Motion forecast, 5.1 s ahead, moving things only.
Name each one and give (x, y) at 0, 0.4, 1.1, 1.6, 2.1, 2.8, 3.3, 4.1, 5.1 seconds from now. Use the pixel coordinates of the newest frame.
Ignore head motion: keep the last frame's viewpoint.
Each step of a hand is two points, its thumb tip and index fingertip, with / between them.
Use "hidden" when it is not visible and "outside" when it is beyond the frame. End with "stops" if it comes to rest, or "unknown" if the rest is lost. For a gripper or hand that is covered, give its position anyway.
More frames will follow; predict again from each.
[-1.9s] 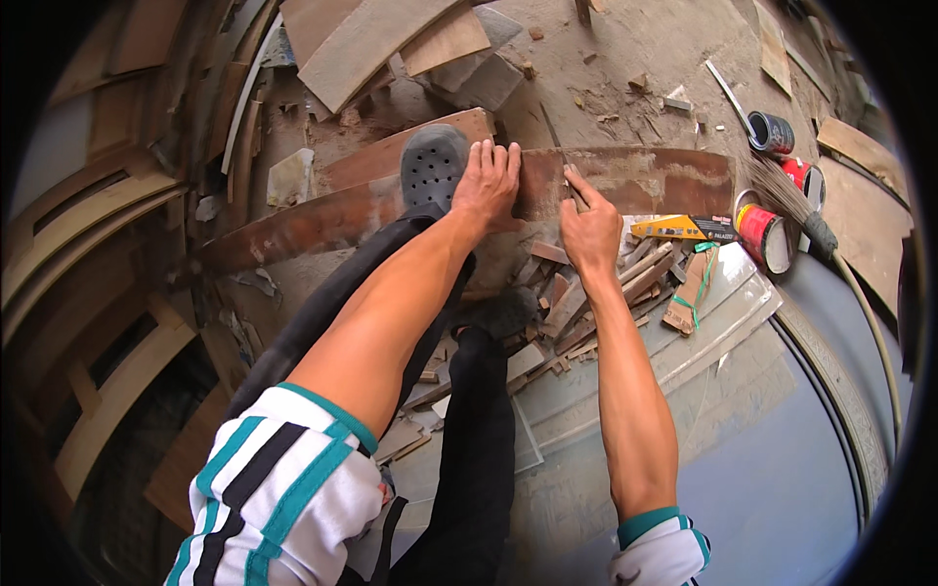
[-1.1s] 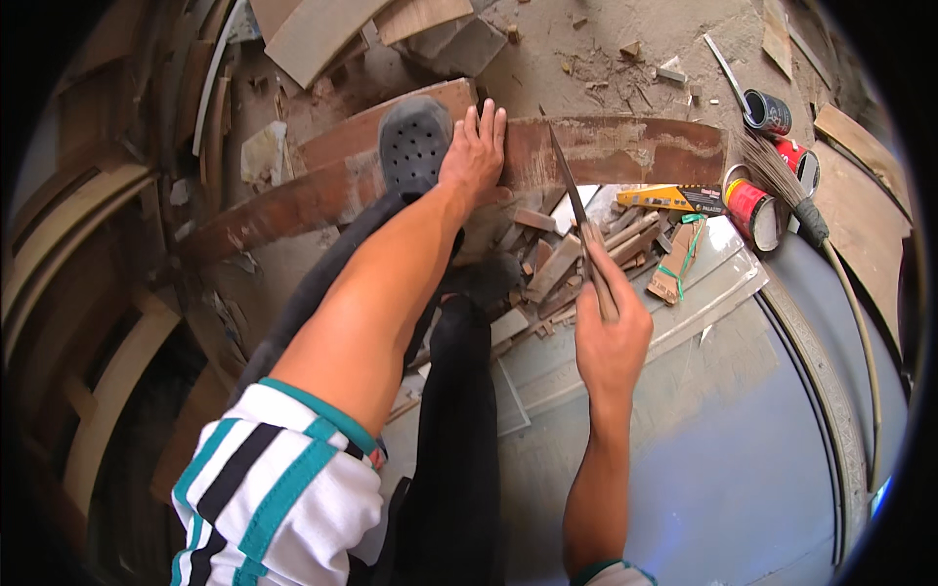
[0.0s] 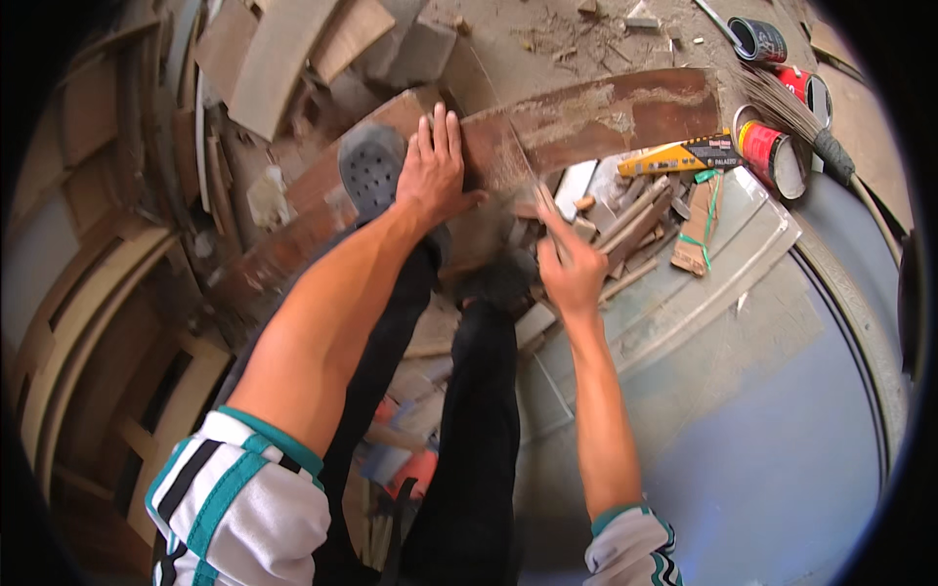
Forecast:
hand saw with wooden handle: (538, 186) (548, 249) (518, 171) (515, 174) (506, 176) (560, 269) (561, 271) (528, 165) (526, 168)
right hand: (555, 255)/(551, 223) (554, 317)/(552, 283) (544, 240)/(537, 194) (555, 250)/(548, 200) (558, 249)/(549, 202) (577, 346)/(578, 304) (574, 333)/(573, 297) (549, 221)/(545, 182) (556, 231)/(552, 192)

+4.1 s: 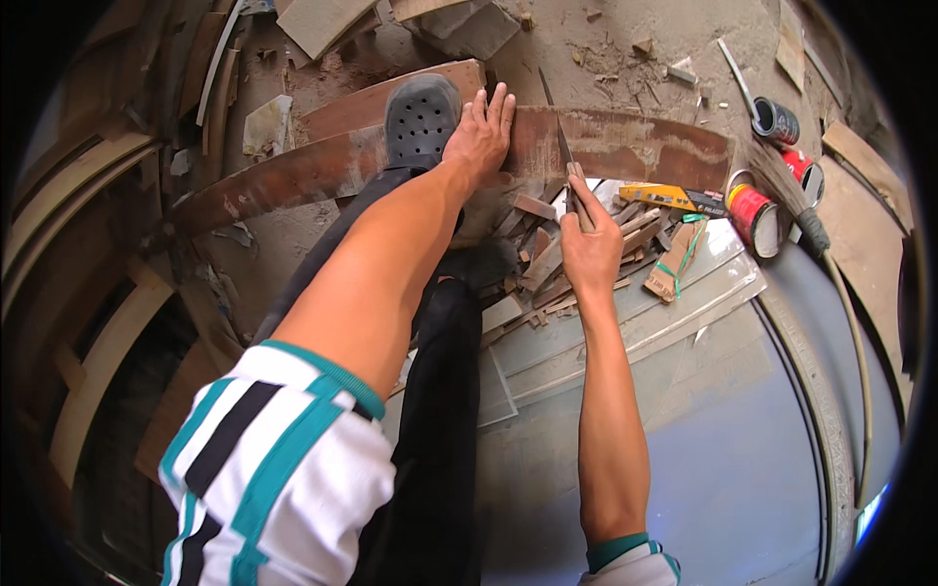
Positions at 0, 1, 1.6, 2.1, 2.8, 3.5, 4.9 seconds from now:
hand saw with wooden handle: (567, 158) (563, 161) (572, 186) (566, 184) (568, 156) (560, 164) (563, 136)
left hand: (505, 175)/(506, 96) (506, 172)/(506, 98) (535, 160)/(504, 161) (565, 201)/(602, 237) (567, 196)/(601, 223) (553, 197)/(575, 224) (527, 160)/(483, 91)
right hand: (573, 211)/(577, 177) (578, 221)/(580, 188) (593, 218)/(591, 226) (584, 213)/(572, 244) (585, 196)/(569, 211) (574, 192)/(560, 215) (579, 177)/(566, 216)

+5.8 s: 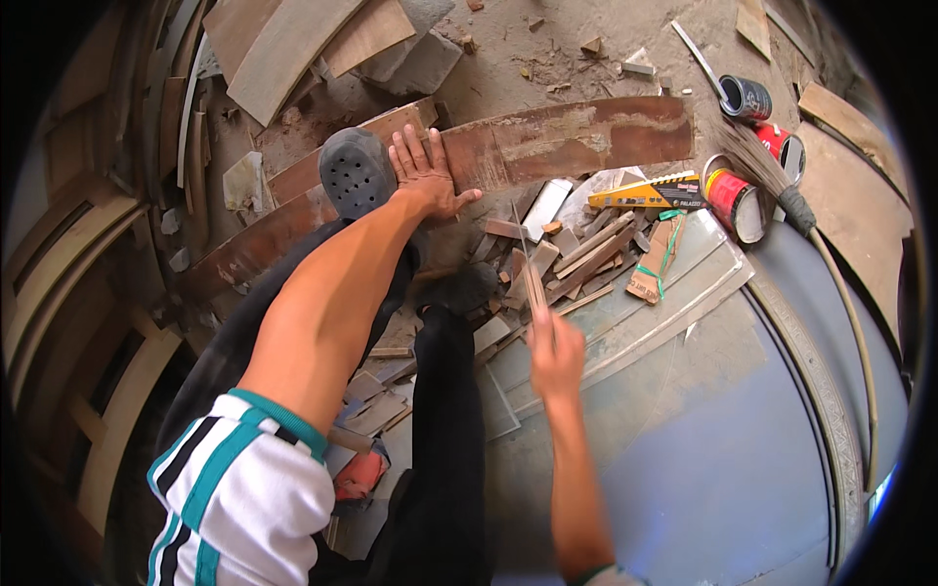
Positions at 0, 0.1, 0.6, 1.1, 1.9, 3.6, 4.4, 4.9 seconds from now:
hand saw with wooden handle: (528, 258) (517, 178) (530, 256) (534, 290) (532, 275) (539, 307) (511, 193) (513, 183)
right hand: (535, 291)/(527, 314) (525, 224)/(519, 250) (543, 298)/(534, 323) (548, 332)/(534, 358) (545, 311)/(534, 340) (557, 362)/(545, 396) (538, 231)/(530, 271) (550, 220)/(540, 262)

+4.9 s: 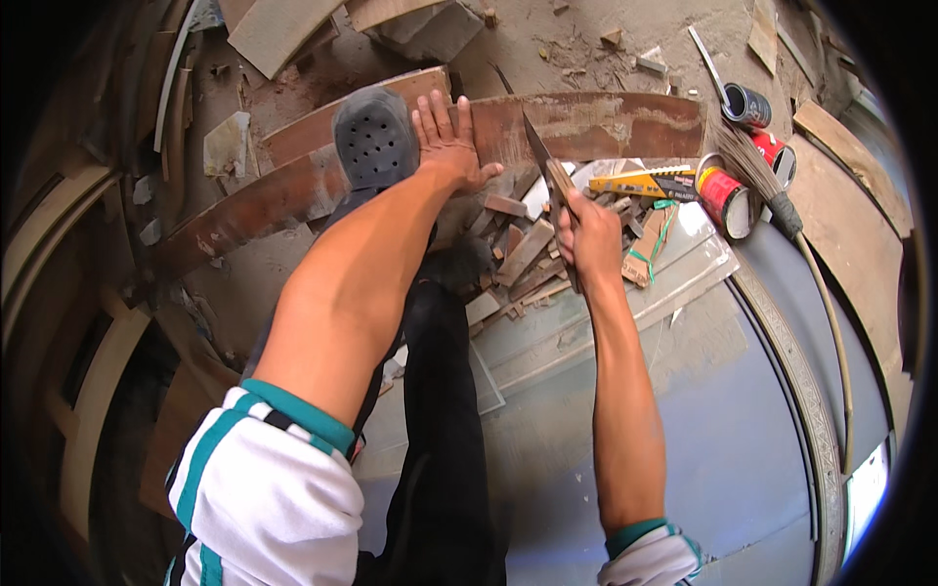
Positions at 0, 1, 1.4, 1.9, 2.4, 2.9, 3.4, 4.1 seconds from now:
hand saw with wooden handle: (545, 161) (560, 212) (553, 227) (550, 219) (545, 232) (544, 266) (544, 258) (553, 299)
left hand: (501, 171)/(458, 103) (495, 164)/(453, 97) (489, 170)/(449, 102) (492, 172)/(453, 104) (491, 173)/(446, 105) (488, 171)/(441, 101) (486, 173)/(438, 100) (491, 184)/(449, 108)
right hand: (579, 201)/(566, 240) (589, 256)/(575, 299) (581, 261)/(562, 303) (573, 258)/(558, 295) (566, 278)/(549, 312) (554, 311)/(537, 336) (558, 299)/(537, 322) (562, 353)/(549, 374)

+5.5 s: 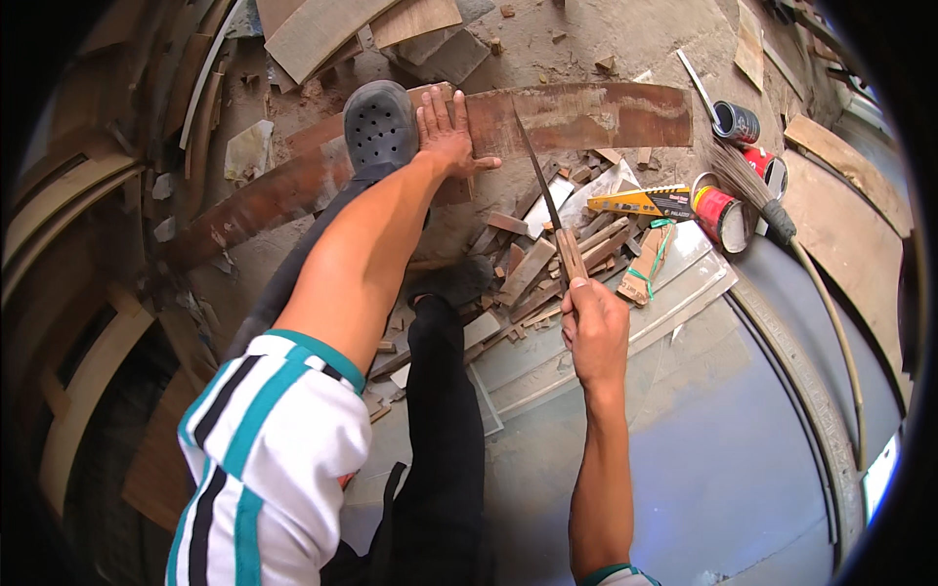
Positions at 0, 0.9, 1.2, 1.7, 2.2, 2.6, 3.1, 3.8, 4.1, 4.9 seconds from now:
hand saw with wooden handle: (558, 226) (566, 177) (543, 157) (543, 151) (536, 132) (548, 164) (546, 165) (533, 144) (556, 239) (532, 170)
right hand: (581, 280)/(566, 315) (598, 205)/(592, 258) (559, 179)/(555, 216) (573, 185)/(567, 225) (567, 167)/(558, 192) (571, 212)/(564, 229) (572, 216)/(563, 238) (555, 193)/(552, 214) (570, 306)/(569, 317) (557, 229)/(543, 253)

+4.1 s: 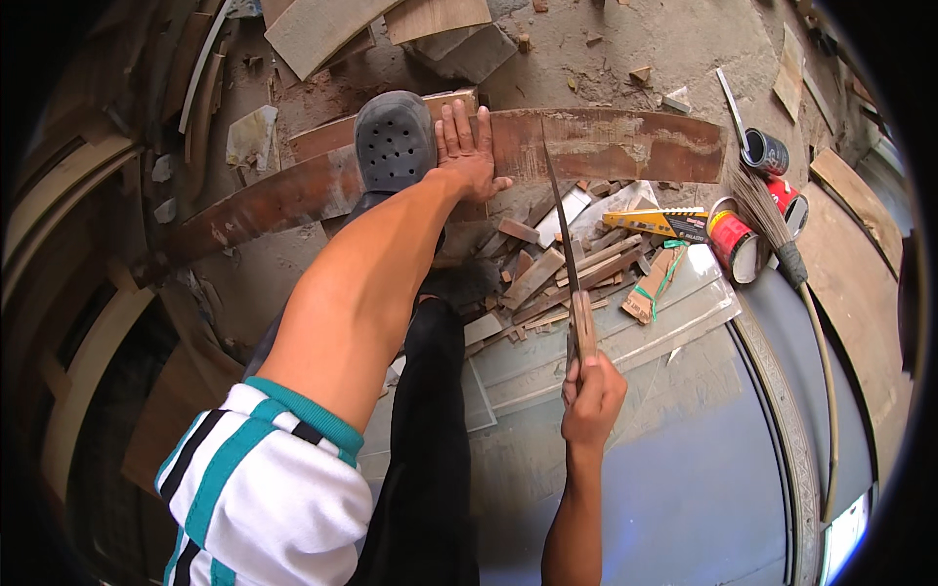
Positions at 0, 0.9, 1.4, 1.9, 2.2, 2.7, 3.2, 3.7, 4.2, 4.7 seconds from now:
hand saw with wooden handle: (573, 281) (557, 202) (560, 179) (564, 169) (580, 230) (582, 226) (568, 202) (562, 190) (565, 202) (569, 214)
right hand: (577, 354)/(575, 362) (575, 272)/(558, 291) (571, 241)/(553, 261) (576, 210)/(570, 237) (599, 276)/(599, 288) (603, 261)/(597, 282) (587, 245)/(582, 260) (576, 246)/(573, 266) (578, 260)/(579, 260) (577, 270)/(577, 276)

